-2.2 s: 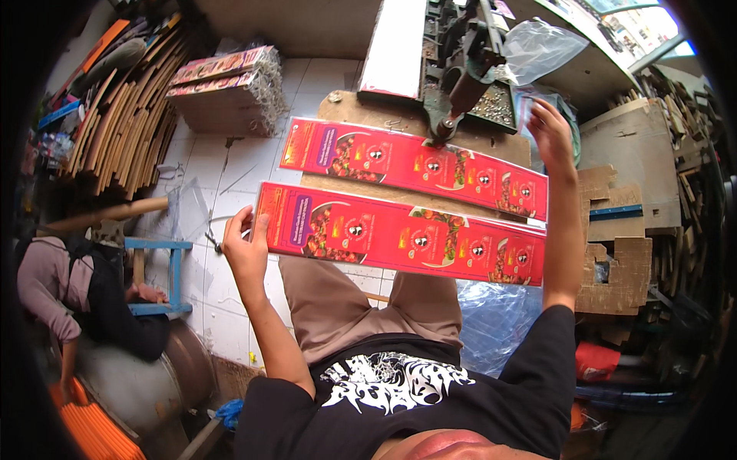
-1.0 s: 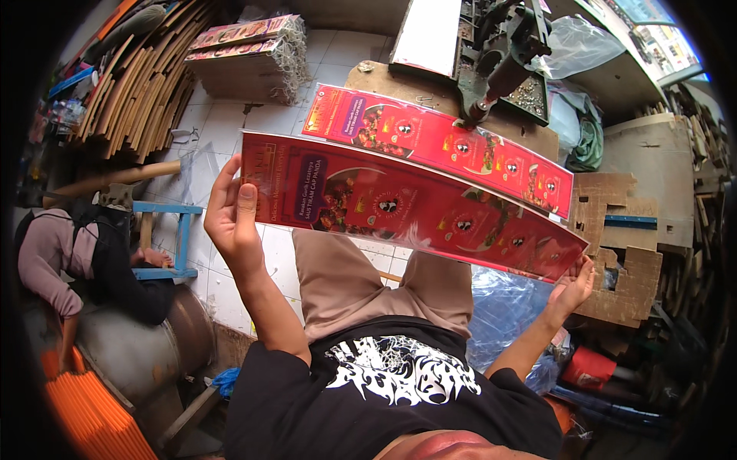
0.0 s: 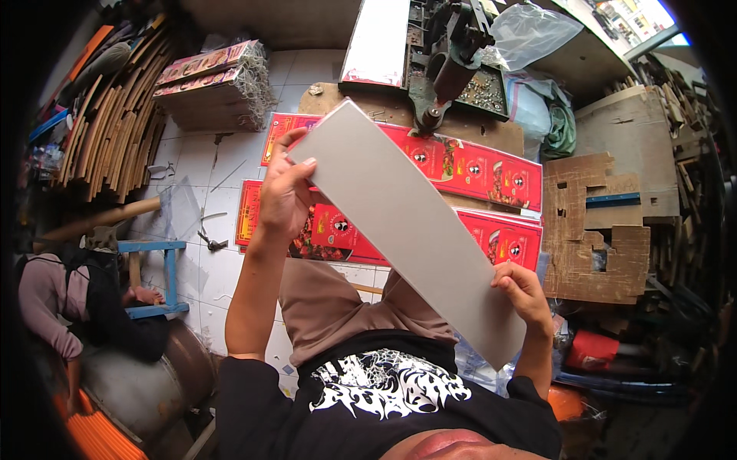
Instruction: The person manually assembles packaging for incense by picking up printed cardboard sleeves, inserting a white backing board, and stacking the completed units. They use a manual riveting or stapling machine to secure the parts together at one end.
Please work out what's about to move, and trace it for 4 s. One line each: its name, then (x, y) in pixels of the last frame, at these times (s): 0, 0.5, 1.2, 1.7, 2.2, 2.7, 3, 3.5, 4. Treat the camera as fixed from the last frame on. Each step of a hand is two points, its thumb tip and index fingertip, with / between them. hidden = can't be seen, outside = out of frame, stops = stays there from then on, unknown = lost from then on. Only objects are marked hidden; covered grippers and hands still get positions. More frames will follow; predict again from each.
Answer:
red printed sleeve with white backing: (412, 228) (456, 218) (462, 213) stops
left hand: (308, 158)/(304, 131) (396, 139)/(383, 126) (406, 140)/(402, 132) stops
right hand: (498, 279)/(494, 285) (512, 274)/(509, 283) stops

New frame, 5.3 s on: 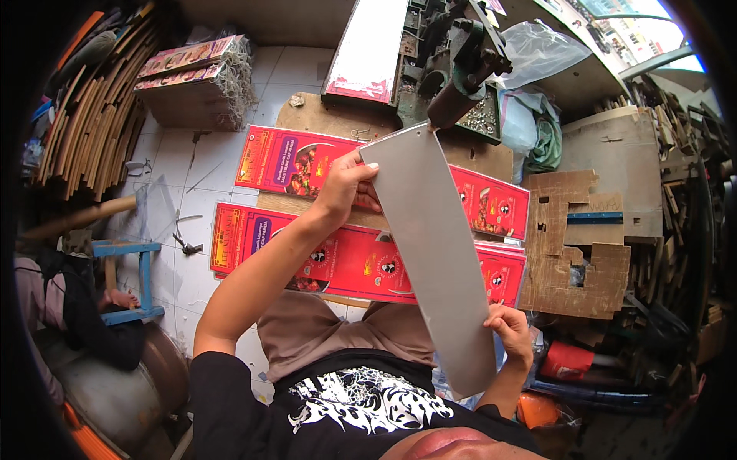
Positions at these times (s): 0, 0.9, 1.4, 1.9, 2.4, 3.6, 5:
red printed sleeve with white backing: (438, 253) (409, 262) (396, 272) (407, 270) (441, 262) (471, 241) (470, 240)
left hand: (376, 163)/(387, 162) (378, 179)/(385, 182) (375, 171)/(381, 185) (376, 179)/(390, 178) (388, 171)/(399, 161) (421, 163)/(411, 138) (422, 166)/(409, 130)
right hand: (495, 316)/(488, 322) (454, 146)/(452, 140) (422, 136)/(421, 130) (442, 157)/(439, 142) (454, 200)/(465, 157) (471, 182)/(478, 152) (472, 181)/(481, 152)

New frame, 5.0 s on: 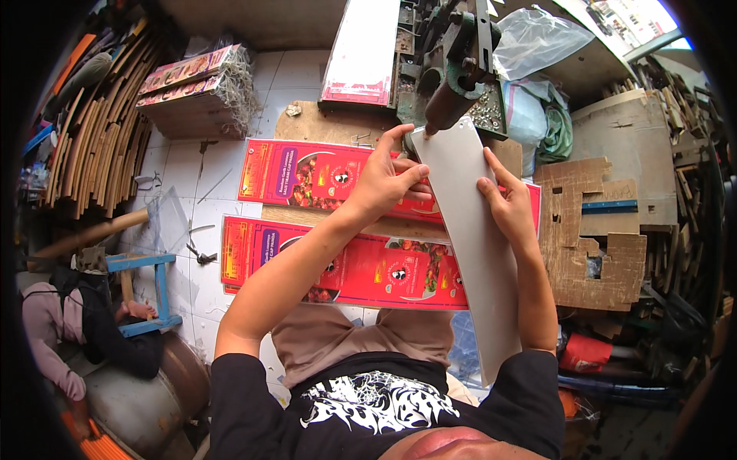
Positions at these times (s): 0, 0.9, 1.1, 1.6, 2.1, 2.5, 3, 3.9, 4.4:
red printed sleeve with white backing: (480, 242) (481, 243) (480, 243) (479, 241) (465, 251) (450, 264) (415, 279) (425, 270) (441, 266)
left hand: (426, 168)/(410, 130) (425, 166)/(410, 129) (425, 168)/(410, 130) (424, 168)/(409, 130) (415, 153)/(417, 156) (403, 155)/(407, 159) (380, 158)/(387, 161) (373, 137)/(421, 120) (388, 147)/(381, 143)
right hand: (480, 179)/(487, 148) (479, 179)/(486, 147) (479, 180)/(487, 148) (480, 179)/(489, 146) (476, 206)/(487, 167) (462, 235)/(457, 201) (419, 282)/(404, 234) (437, 273)/(447, 213) (479, 190)/(442, 183)

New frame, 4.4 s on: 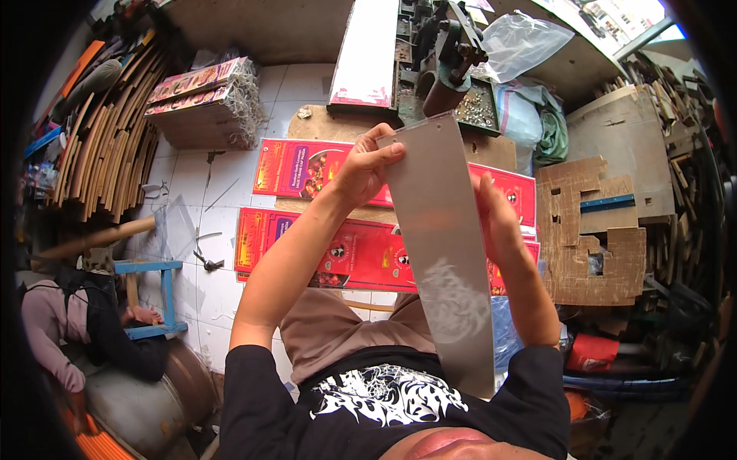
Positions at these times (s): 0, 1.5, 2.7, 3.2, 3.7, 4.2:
red printed sleeve with white backing: (446, 247) (459, 243) (462, 243) (467, 244) stops
left hand: (393, 141)/(388, 138) (404, 142)/(396, 141) (407, 146)/(396, 143) (407, 147)/(395, 145) (400, 143)/(394, 147) (400, 143)/(395, 147)
right hand: (476, 174)/(443, 171) (432, 127)/(431, 133) (431, 127)/(433, 132) (440, 145)/(440, 133) stops

